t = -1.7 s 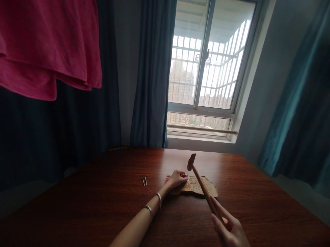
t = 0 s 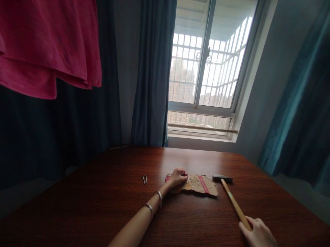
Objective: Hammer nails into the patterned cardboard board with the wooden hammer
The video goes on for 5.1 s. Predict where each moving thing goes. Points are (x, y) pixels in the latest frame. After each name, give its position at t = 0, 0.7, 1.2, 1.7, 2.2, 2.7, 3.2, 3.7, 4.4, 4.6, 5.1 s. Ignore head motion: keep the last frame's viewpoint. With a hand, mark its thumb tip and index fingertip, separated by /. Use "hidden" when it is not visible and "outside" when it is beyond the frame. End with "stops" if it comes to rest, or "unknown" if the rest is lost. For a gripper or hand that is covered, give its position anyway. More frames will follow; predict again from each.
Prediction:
steel nail: (144, 180) (144, 180) (144, 180) (144, 180) (144, 180) (145, 177) (172, 160) (192, 175) stops
left hand: (186, 177)/(187, 177) (187, 177)/(187, 177) (186, 177)/(187, 177) (181, 164)/(180, 164) (143, 178)/(141, 177) (145, 175)/(144, 175) (171, 162)/(171, 162) (191, 177)/(190, 177) (186, 167)/(187, 167) stops
right hand: (242, 222)/(242, 220) (199, 177)/(195, 176) (195, 180)/(192, 178) (196, 180)/(193, 179) (195, 180)/(192, 179) (195, 180)/(192, 179) (196, 175)/(193, 173) (194, 175)/(191, 173) (193, 171)/(191, 171) stops

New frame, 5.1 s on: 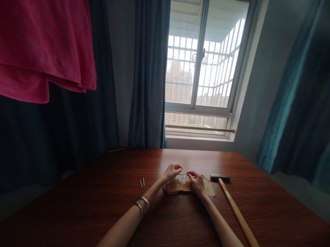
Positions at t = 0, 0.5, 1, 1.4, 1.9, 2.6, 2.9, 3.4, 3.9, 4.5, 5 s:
wooden-handled hammer: (230, 201) (230, 201) (230, 201) (230, 201) (230, 201) (231, 201) (228, 199) (217, 186) (201, 186) stops
left hand: (182, 169)/(183, 170) (185, 173)/(185, 172) (187, 177)/(187, 175) (187, 177)/(187, 176) stops
right hand: (189, 173)/(186, 173) (188, 175)/(186, 175) (188, 177)/(186, 178) (188, 178)/(186, 179) (206, 174)/(203, 171) (240, 225)/(242, 224) (230, 218)/(230, 213) (220, 202)/(217, 196) (206, 201)/(206, 188) stops

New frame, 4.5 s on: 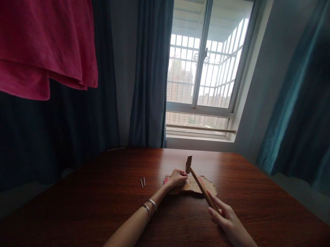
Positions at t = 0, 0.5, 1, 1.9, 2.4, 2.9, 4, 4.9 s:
wooden-handled hammer: (202, 188) (202, 187) (202, 188) (202, 188) (202, 189) (206, 188) (237, 199) (235, 200)
left hand: (187, 178)/(187, 178) (187, 178)/(187, 178) (187, 178)/(187, 178) (187, 178)/(187, 179) (187, 178)/(187, 179) (187, 178)/(187, 179) (186, 178)/(187, 178) (179, 166)/(183, 169)
right hand: (209, 206)/(205, 192) (209, 205)/(207, 190) (209, 204)/(208, 191) (208, 209)/(205, 193) (208, 208)/(205, 194) (214, 205)/(211, 194) (245, 215)/(244, 209) (230, 206)/(229, 198)

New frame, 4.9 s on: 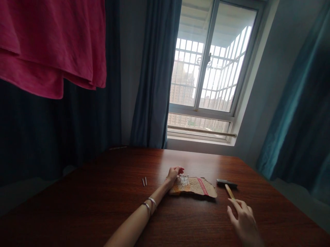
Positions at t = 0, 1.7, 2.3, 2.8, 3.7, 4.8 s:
steel nail: (143, 182) hidden (188, 168) (194, 171) (190, 178) (190, 180)
right hand: (230, 208)/(229, 201) (205, 178)/(201, 178) (193, 174)/(190, 172) (195, 174)/(193, 172) (191, 178)/(189, 177) (191, 180)/(188, 181)

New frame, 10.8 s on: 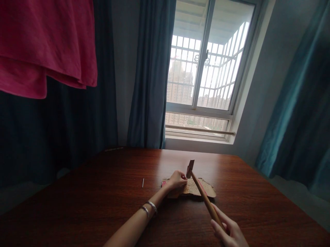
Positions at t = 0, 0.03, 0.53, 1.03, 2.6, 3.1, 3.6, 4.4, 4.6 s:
wooden-handled hammer: (202, 192) (202, 192) (202, 191) hidden hidden (233, 204) stops
steel nail: (143, 183) (143, 183) (143, 183) (143, 183) (143, 183) (143, 183) (147, 179) (187, 168) (189, 168)
left hand: (185, 181)/(186, 182) (185, 181)/(186, 182) (185, 181)/(186, 182) (185, 181)/(186, 182) (162, 165)/(158, 168) (146, 183)/(147, 179) (152, 179)/(150, 175) (187, 167)/(187, 168) (189, 168)/(189, 169)

